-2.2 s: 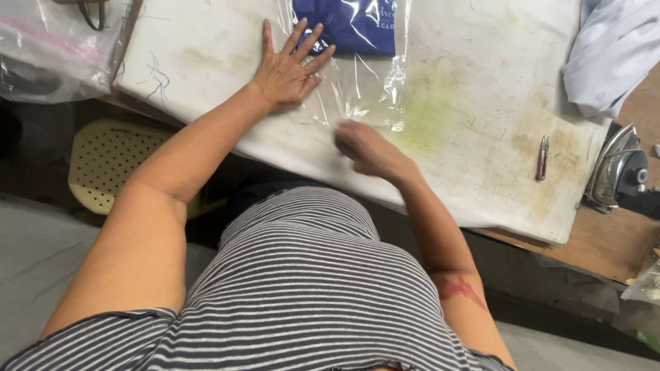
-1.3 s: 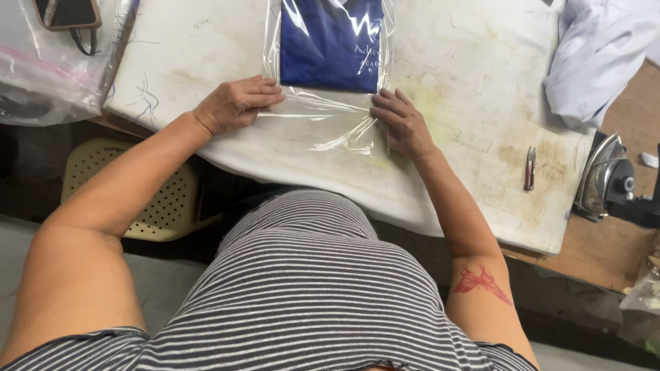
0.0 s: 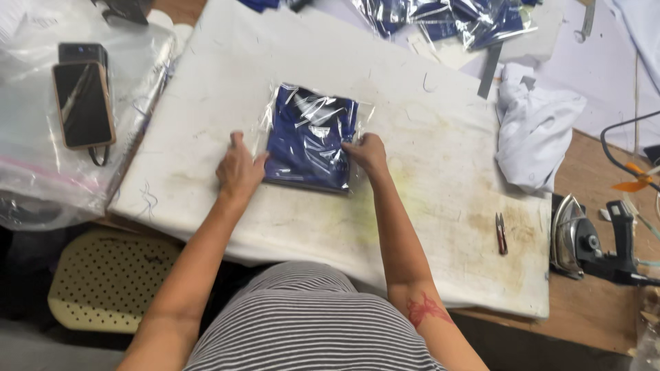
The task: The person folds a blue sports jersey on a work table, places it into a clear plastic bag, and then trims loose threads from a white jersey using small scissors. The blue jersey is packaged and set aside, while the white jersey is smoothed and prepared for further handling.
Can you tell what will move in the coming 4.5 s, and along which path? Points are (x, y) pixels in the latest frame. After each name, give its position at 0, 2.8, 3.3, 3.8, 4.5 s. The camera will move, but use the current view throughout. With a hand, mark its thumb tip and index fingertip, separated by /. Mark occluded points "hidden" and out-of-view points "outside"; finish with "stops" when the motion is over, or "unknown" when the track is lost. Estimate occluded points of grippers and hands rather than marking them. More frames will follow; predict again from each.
white jersey with blue trim: hidden (597, 130) (366, 177) stops
small red thread snips: (501, 234) hidden (390, 223) (339, 182) (324, 146)
right hand: (340, 140)/(356, 146) (659, 148)/(656, 134) (381, 213)/(383, 210) (321, 170)/(324, 167) (319, 153)/(320, 152)

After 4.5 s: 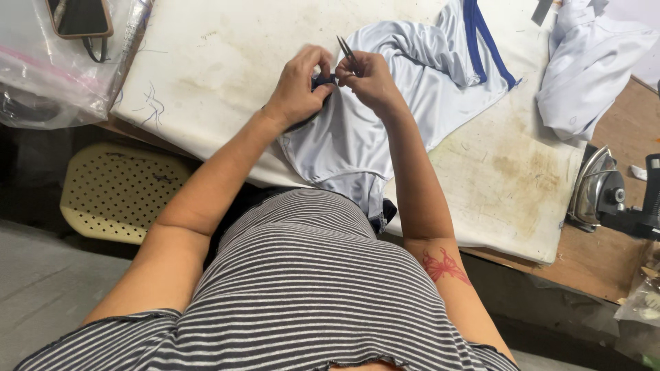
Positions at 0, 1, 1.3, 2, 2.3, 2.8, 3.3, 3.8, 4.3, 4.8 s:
white jersey with blue trim: (397, 103) (403, 101) (396, 97) (402, 100) (384, 102) (384, 97) (390, 99) (395, 98) (394, 97) (384, 103)
small red thread snips: (349, 56) (346, 82) (364, 94) (369, 76) (418, 78) (384, 158) (342, 149) (291, 119) (318, 117) (380, 164)
left hand: (329, 86)/(327, 68) (324, 86)/(339, 61) (286, 84)/(267, 37) (322, 89)/(331, 75) (324, 89)/(330, 75) (284, 124)/(289, 119) (268, 125)/(274, 125) (270, 112)/(266, 113) (227, 79)/(227, 76) (208, 82)/(217, 81)
right hand: (338, 74)/(339, 73) (350, 80)/(352, 98) (358, 92)/(356, 100) (351, 79)/(353, 80) (397, 78)/(398, 83) (375, 163)/(385, 153) (326, 145)/(325, 145) (291, 127)/(302, 122) (311, 117)/(321, 116) (373, 165)/(386, 161)

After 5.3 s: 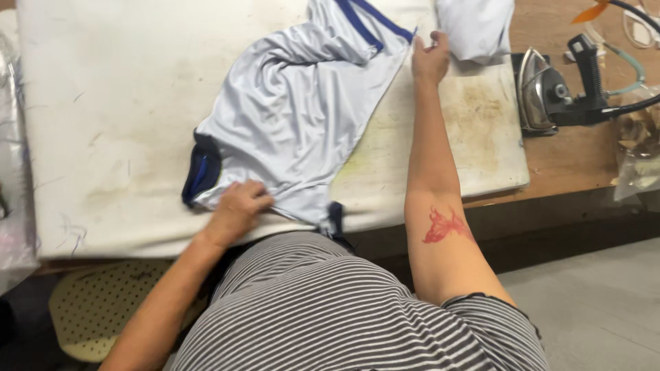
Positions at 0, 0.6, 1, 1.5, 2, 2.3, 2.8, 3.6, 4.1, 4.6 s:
white jersey with blue trim: (294, 113) (235, 113) (222, 128) stops
small red thread snips: (417, 36) (390, 112) (355, 116) (348, 105) (347, 104) (347, 105) (346, 104) (377, 123) (391, 116) (384, 134)
left hand: (259, 207)/(269, 200) (303, 126)/(306, 110) (335, 103)/(336, 100) (340, 95)/(337, 94) (344, 95)/(339, 94) (342, 93)/(339, 92) (344, 96)/(340, 96) (354, 133)/(359, 121) (378, 130)/(377, 126) (369, 115)/(363, 119)
right hand: (416, 31)/(429, 26) (373, 114)/(378, 117) (345, 107)/(350, 105) (346, 112)/(357, 115) (347, 110)/(358, 112) (348, 111)/(358, 111) (348, 109)/(358, 112) (370, 126)/(378, 124) (383, 120)/(383, 129) (380, 135)/(390, 136)

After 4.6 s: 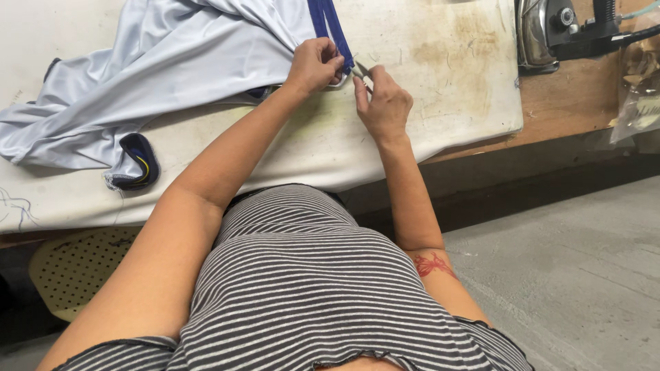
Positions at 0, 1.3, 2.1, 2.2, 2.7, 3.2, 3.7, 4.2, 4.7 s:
small red thread snips: (364, 75) (354, 72) (355, 71) (356, 71) (376, 58) (363, 64) (370, 65) (355, 73) (354, 73)
left hand: (346, 54)/(339, 59) (353, 57)/(343, 58) (352, 56)/(343, 61) (353, 56)/(345, 61) (337, 88)/(345, 78) (342, 80)/(342, 43) (352, 69)/(344, 63) (349, 71)/(348, 67) (347, 70)/(349, 67)
right hand: (359, 78)/(371, 78) (353, 78)/(364, 80) (351, 77)/(362, 78) (352, 75)/(362, 78) (366, 62)/(369, 56) (352, 65)/(355, 66) (373, 62)/(372, 75) (358, 73)/(360, 90) (357, 73)/(357, 90)

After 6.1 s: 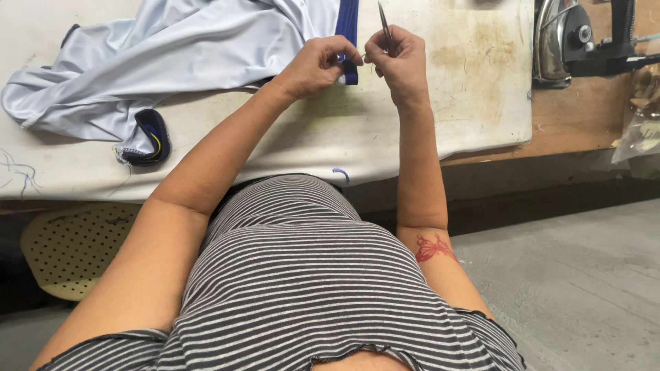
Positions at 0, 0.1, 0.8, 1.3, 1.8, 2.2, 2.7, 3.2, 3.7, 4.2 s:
small red thread snips: (386, 29) (390, 15) (403, 12) (387, 64) (372, 84) (373, 86) (371, 96) (382, 76) (390, 78) (367, 90)
left hand: (339, 70)/(357, 64) (343, 68)/(357, 60) (349, 71)/(353, 55) (354, 73)/(365, 49) (354, 77)/(372, 60) (347, 83)/(372, 49) (348, 88)/(371, 52) (350, 98)/(369, 59) (359, 89)/(356, 78) (350, 81)/(349, 78)
right hand: (367, 46)/(372, 48) (366, 34)/(371, 34) (380, 31)/(383, 31) (381, 61)/(392, 68) (366, 78)/(375, 92) (373, 85)/(378, 96) (360, 87)/(369, 100) (367, 83)/(367, 87) (373, 83)/(372, 84) (360, 87)/(369, 90)

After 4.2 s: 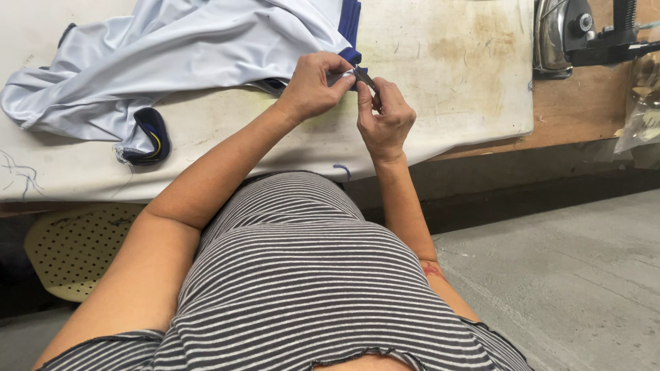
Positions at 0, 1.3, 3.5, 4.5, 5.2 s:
white jersey with blue trim: (194, 56) (194, 60) (182, 63) (166, 55) outside
small red thread snips: (369, 85) (406, 72) hidden hidden hidden
left hand: (352, 76)/(351, 72) (294, 106)/(304, 107) (161, 75)/(140, 46) (260, 101)/(245, 80) (162, 48)/outside
right hand: (362, 81)/(370, 84) (401, 74)/(399, 82) (271, 88)/(242, 89) (275, 89)/(256, 80) outside

